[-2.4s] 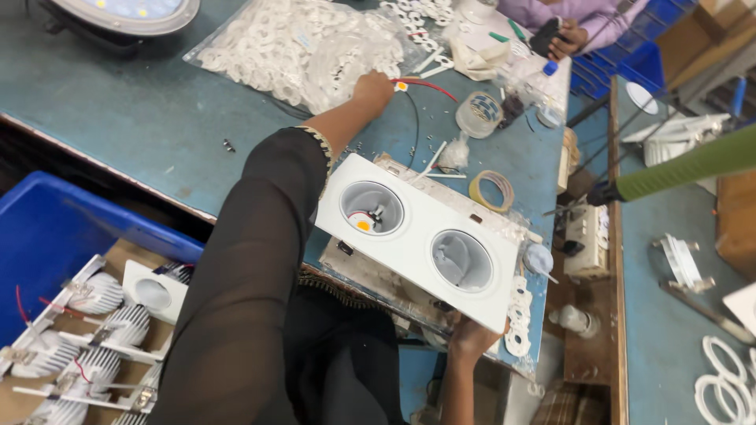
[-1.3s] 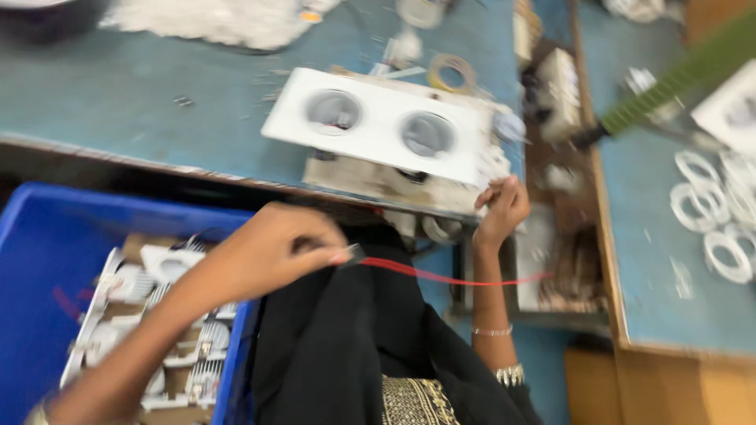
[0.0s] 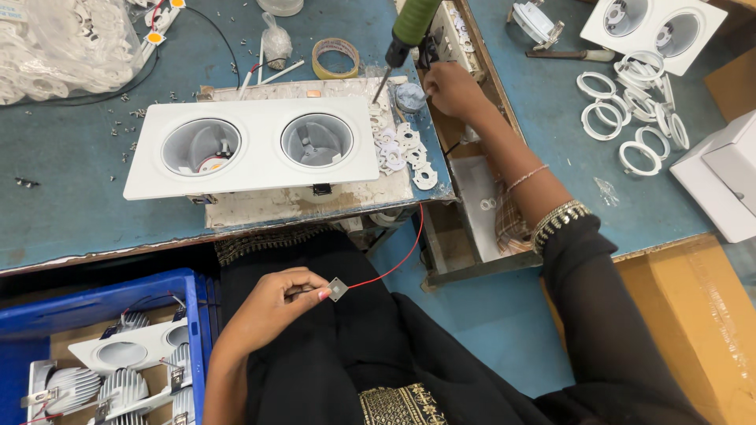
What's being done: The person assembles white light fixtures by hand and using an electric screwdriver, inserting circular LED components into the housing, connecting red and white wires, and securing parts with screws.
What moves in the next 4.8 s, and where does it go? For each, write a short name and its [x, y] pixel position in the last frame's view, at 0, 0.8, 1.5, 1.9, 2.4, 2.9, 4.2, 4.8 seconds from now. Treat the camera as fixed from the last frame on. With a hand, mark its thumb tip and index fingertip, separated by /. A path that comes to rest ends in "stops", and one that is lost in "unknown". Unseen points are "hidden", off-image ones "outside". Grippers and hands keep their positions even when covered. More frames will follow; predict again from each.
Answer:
square LED chip with red and black wires: [337, 289] [351, 274] [418, 194] [430, 153] [463, 193] [497, 186] [485, 189] [487, 189]
small paste applicator stick: hidden [424, 104] [433, 99] [452, 104] [580, 108] [522, 181] [502, 194] [502, 199]
left hand: [324, 295]/[327, 296] [339, 278]/[345, 279] [411, 187]/[400, 198] [419, 154]/[422, 160] [453, 186]/[452, 195] [486, 188]/[492, 196] [473, 192]/[480, 192] [476, 192]/[482, 193]
right hand: [435, 90]/[431, 91] [432, 99]/[430, 102] [447, 94]/[445, 96] [470, 107]/[465, 107] [594, 114]/[591, 112] [540, 185]/[534, 183] [509, 207]/[511, 201] [510, 209]/[511, 200]

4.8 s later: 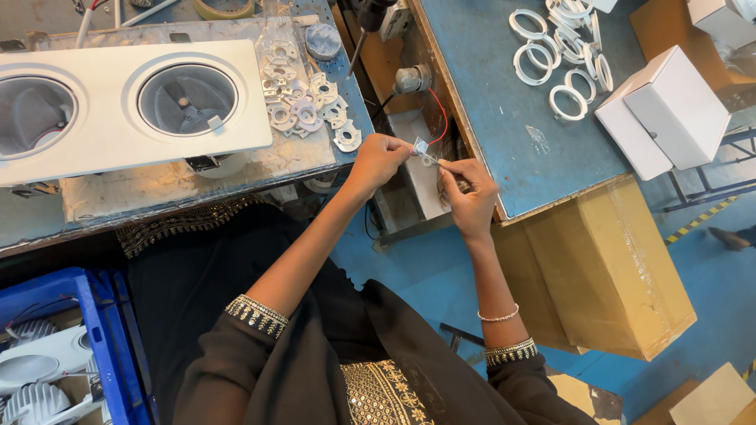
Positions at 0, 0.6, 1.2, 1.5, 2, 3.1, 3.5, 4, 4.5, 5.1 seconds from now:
white double-socket light fixture: [106, 109] [106, 109] [106, 109] [106, 109] [106, 109] [106, 109] [111, 105] [114, 110] [108, 111] [122, 97]
square LED chip with red and black wires: [422, 146] [424, 149] [398, 166] [336, 201] [211, 95] [198, 114] [198, 120] [174, 101] stops
small paste applicator stick: [432, 159] [434, 163] [376, 69] [336, 45] [332, 35] stops
left hand: [410, 150]/[417, 151] [413, 150]/[419, 156] [386, 164]/[390, 170] [315, 204]/[327, 204] [167, 111]/[190, 97] [166, 113]/[161, 107] outside outside outside outside
right hand: [443, 169]/[444, 159] [436, 178]/[438, 171] [396, 81]/[395, 73] [345, 51]/[344, 38] [278, 111]/[238, 79] [246, 108]/[208, 123] [227, 103]/[202, 109] [236, 100]/[252, 100] [230, 91]/[243, 83] [236, 56]/[239, 60]

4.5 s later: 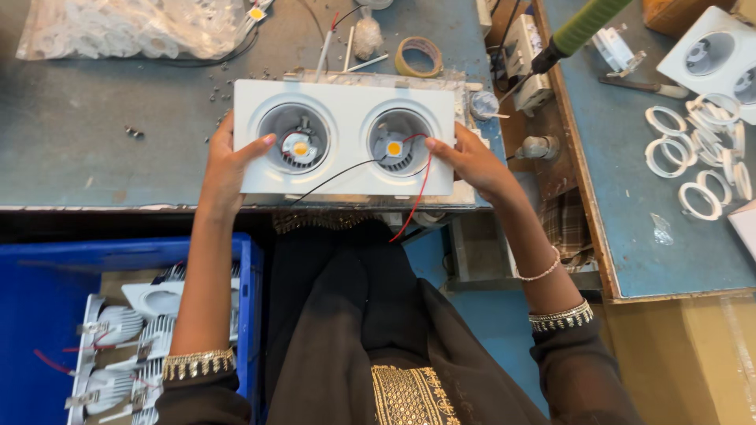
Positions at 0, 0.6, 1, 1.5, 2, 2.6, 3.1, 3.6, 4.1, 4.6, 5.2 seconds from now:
white double-socket light fixture: [345, 137] [347, 129] [342, 122] [337, 124] stops
round white plastic LED holder: hidden hidden hidden outside [393, 142] stops
left hand: [272, 138]/[263, 109] [209, 11]/outside [203, 22]/[200, 13] [324, 28]/[325, 32] [380, 132]/[384, 126] [377, 142]/[376, 131] stops
right hand: [429, 141]/[428, 135] [434, 117]/[426, 118] [426, 113]/[420, 114] [420, 113]/[419, 104] [421, 116]/[418, 113] stops

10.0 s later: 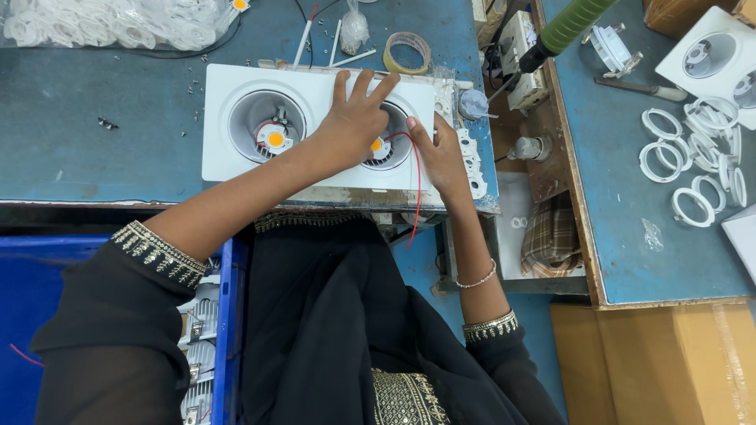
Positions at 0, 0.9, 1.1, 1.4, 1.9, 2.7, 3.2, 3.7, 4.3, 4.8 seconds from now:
white double-socket light fixture: [319, 126] [317, 127] [316, 125] [318, 125] [321, 119] [328, 124] [319, 122] [333, 125] [335, 133] [330, 119]
left hand: [370, 150]/[369, 132] [368, 150]/[368, 132] [368, 146]/[368, 132] [367, 138]/[370, 137] [375, 134]/[381, 121] [382, 130]/[386, 125] [376, 126]/[377, 123] [390, 121]/[393, 124] [387, 144]/[389, 142] [385, 141]/[386, 137]
right hand: [410, 119]/[406, 114] [410, 120]/[406, 115] [409, 118]/[405, 115] [411, 117]/[405, 112] [443, 120]/[448, 123] [188, 132]/[181, 114] [192, 139]/[191, 121] [199, 182]/[198, 159] [431, 193]/[434, 186] [441, 111]/[442, 99]

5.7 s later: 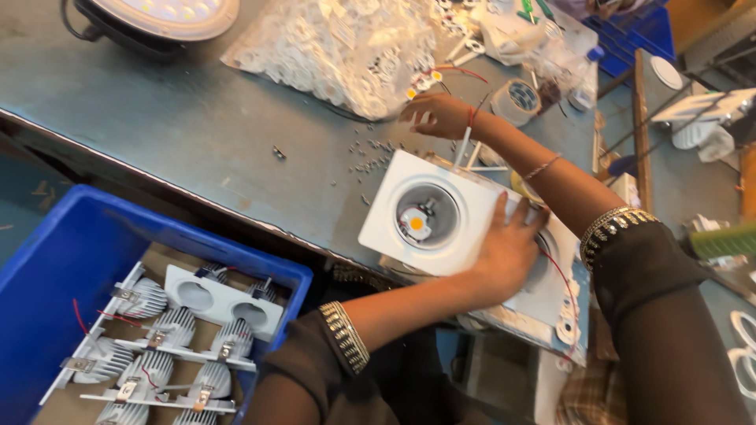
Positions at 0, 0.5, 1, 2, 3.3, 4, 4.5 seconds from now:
green electric screwdriver: [723, 241] [723, 241] [723, 241] [723, 241] [723, 241] [712, 248] outside
small metal screw: hidden hidden [381, 130] [558, 275] hidden hidden hidden
left hand: [525, 255]/[524, 245] [524, 264]/[526, 245] [522, 261]/[529, 241] [501, 262]/[501, 260] [498, 263]/[496, 250] [492, 258]/[494, 259] [493, 258]/[492, 259]
right hand: [412, 131]/[402, 119] [376, 133]/[374, 130] [382, 132]/[385, 128] [556, 283]/[563, 276] [510, 266]/[510, 254] outside outside

